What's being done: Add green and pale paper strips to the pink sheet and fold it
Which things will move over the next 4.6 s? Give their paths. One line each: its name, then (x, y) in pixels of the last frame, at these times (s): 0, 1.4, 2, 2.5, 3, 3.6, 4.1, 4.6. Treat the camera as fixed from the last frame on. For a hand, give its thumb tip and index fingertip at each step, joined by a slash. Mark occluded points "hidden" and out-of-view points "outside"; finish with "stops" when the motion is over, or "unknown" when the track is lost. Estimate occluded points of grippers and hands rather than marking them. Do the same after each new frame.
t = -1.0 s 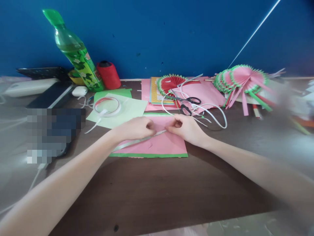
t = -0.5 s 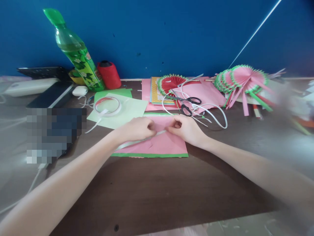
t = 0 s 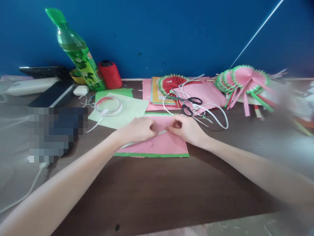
pale green paper strip: (140, 142) (148, 136) (143, 144) (136, 133) (75, 79) (117, 105) (122, 104) (139, 103)
left hand: (154, 133)/(147, 133) (148, 140)/(142, 135) (157, 135)/(158, 139) (152, 127)/(150, 132) (73, 63)/(79, 67) (126, 94)/(126, 98) (129, 97)/(127, 103) (143, 110)/(138, 116)
right hand: (167, 129)/(174, 130) (174, 122)/(171, 122) (166, 131)/(165, 134) (165, 138)/(161, 127) (163, 142)/(160, 140) (147, 154)/(132, 152) (123, 142)/(113, 144) (143, 107)/(141, 102)

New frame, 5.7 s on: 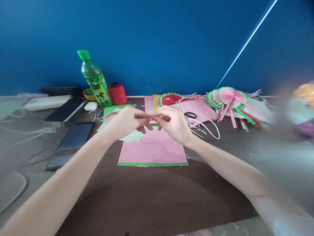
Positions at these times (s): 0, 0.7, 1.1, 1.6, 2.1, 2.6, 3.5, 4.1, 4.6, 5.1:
pale green paper strip: (151, 117) (152, 117) (151, 118) (148, 116) (144, 115) (141, 113) (159, 137) (155, 133) (152, 130) (152, 145)
left hand: (147, 122)/(152, 121) (151, 121)/(154, 123) (150, 120)/(153, 119) (151, 122)/(157, 121) (150, 120)/(155, 120) (140, 117)/(141, 119) (150, 134)/(158, 136) (146, 134)/(152, 134) (149, 130)/(155, 128) (136, 148)/(138, 150)
right hand: (153, 118)/(152, 120) (155, 118)/(153, 120) (153, 118)/(152, 119) (155, 117)/(155, 121) (156, 118)/(156, 119) (180, 92)/(179, 94) (161, 130)/(157, 139) (172, 141)/(167, 143) (161, 137)/(158, 142) (173, 148)/(172, 147)

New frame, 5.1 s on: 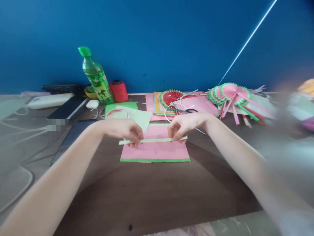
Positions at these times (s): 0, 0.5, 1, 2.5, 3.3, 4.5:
pale green paper strip: (153, 140) (156, 152) (158, 151) (159, 155) stops
left hand: (138, 144)/(140, 146) (136, 154)/(138, 153) (138, 153)/(138, 154) (139, 158)/(137, 157) (137, 158)/(135, 153) (137, 155)/(130, 152)
right hand: (175, 143)/(173, 142) (176, 156)/(179, 152) (178, 154)/(180, 151) (178, 157)/(180, 154) (178, 156)/(181, 154) (178, 155)/(181, 154)

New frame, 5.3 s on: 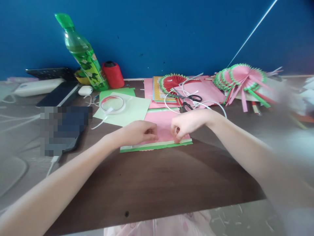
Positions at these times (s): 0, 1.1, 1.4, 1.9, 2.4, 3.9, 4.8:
left hand: (156, 138)/(150, 139) (155, 138)/(153, 140) (156, 139)/(156, 140) (158, 149)/(171, 144) (158, 150)/(170, 143) (157, 150)/(170, 143) (155, 140)/(164, 132)
right hand: (177, 143)/(179, 142) (174, 142)/(181, 140) (174, 142)/(181, 141) (177, 142)/(184, 139) (183, 141)/(183, 140) (186, 139)/(190, 130) (165, 119)/(158, 114)

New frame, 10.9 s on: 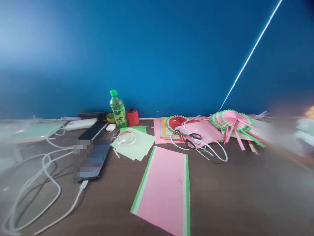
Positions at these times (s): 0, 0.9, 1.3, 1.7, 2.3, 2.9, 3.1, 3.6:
pale green paper strip: (185, 187) (185, 187) (185, 187) (184, 185) (187, 186) (184, 170) (180, 128) hidden
pink sheet with green borders: (163, 184) (163, 184) (163, 179) (164, 184) (167, 187) (165, 169) (164, 131) (161, 145)

